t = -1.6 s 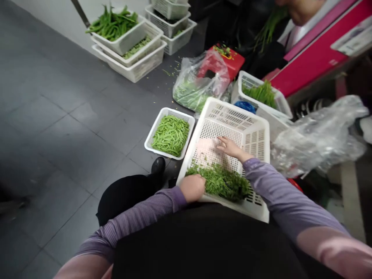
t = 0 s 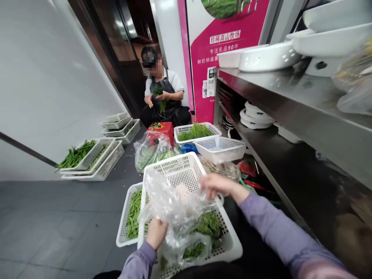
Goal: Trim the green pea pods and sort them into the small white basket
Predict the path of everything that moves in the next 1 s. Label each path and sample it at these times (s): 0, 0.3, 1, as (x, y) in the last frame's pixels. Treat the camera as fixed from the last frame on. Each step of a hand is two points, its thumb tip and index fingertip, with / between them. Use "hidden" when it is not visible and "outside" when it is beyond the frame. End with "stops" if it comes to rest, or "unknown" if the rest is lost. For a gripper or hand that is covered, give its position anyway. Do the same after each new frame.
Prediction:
small empty white basket: (220, 148) (208, 146) (185, 141)
crumpled clear plastic bag: (174, 213) (179, 215) (176, 248)

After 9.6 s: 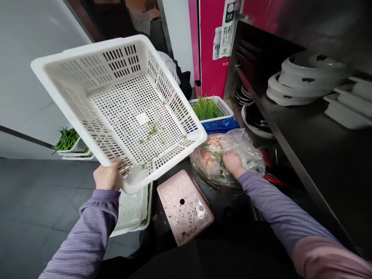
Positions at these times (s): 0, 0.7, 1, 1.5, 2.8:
large white perforated basket: (128, 112) (124, 110) (157, 76) (198, 75) outside
crumpled clear plastic bag: (243, 151) (237, 156) (240, 146) (252, 151) hidden
left hand: (123, 161)/(119, 157) (122, 159)/(118, 158) (143, 141)/(140, 140) (172, 164)/(166, 151) (172, 183)/(155, 156)
right hand: (223, 158)/(222, 160) (188, 160)/(183, 152) (215, 143)/(213, 145) (228, 127)/(222, 128) unknown

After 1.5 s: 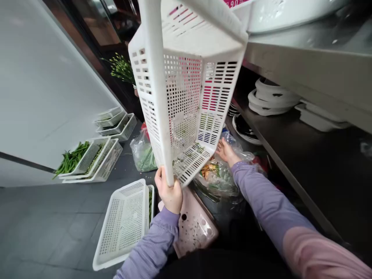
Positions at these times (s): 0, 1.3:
large white perforated basket: (186, 101) (169, 69)
left hand: (170, 178)/(163, 166) (168, 194)/(152, 171)

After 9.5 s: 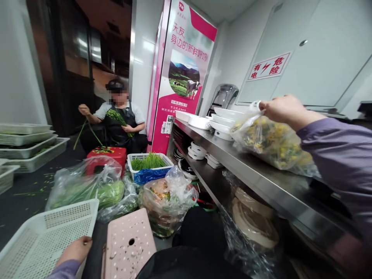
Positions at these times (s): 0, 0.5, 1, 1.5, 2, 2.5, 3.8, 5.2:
plastic bag of boxed yellow flowers: (273, 141) (238, 161) (200, 182) (158, 205) (158, 206) (151, 215) (153, 215) (154, 221)

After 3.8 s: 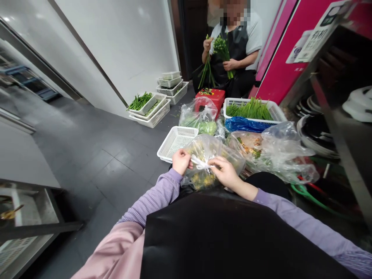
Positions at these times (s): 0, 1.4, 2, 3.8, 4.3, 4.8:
plastic bag of boxed yellow flowers: (206, 163) (207, 166) (210, 166) hidden (192, 157) (178, 159)
left hand: (189, 157)/(189, 157) (186, 163)/(188, 161) (186, 147)/(186, 153) unknown
right hand: (213, 167)/(207, 167) (222, 171)/(218, 171) (241, 170)/(244, 181) outside unknown

